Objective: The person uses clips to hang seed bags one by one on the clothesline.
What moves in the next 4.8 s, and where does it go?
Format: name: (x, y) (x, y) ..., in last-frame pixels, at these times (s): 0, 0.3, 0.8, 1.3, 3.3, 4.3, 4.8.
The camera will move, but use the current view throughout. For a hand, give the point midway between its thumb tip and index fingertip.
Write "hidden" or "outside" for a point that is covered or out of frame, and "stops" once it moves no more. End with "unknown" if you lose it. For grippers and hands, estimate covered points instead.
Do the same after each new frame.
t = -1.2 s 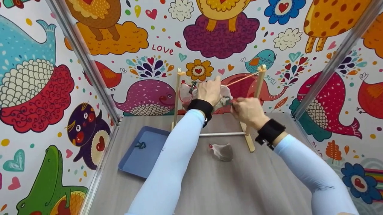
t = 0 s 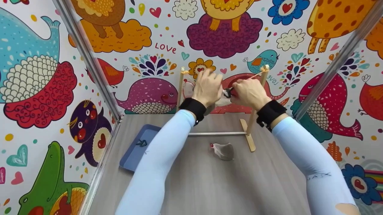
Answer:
mesh seed bag with red bead: (223, 151) (223, 151) (223, 151) (223, 151) (223, 151) (239, 121) (250, 102)
dark green clip: (142, 143) (141, 143) (140, 144) (140, 144) (221, 131) (233, 137) (244, 141)
left hand: (219, 85) (192, 72) (143, 125) (150, 149) (214, 150) unknown
right hand: (234, 98) (238, 106) (234, 120) (230, 134) (228, 139) (241, 143) (250, 144)

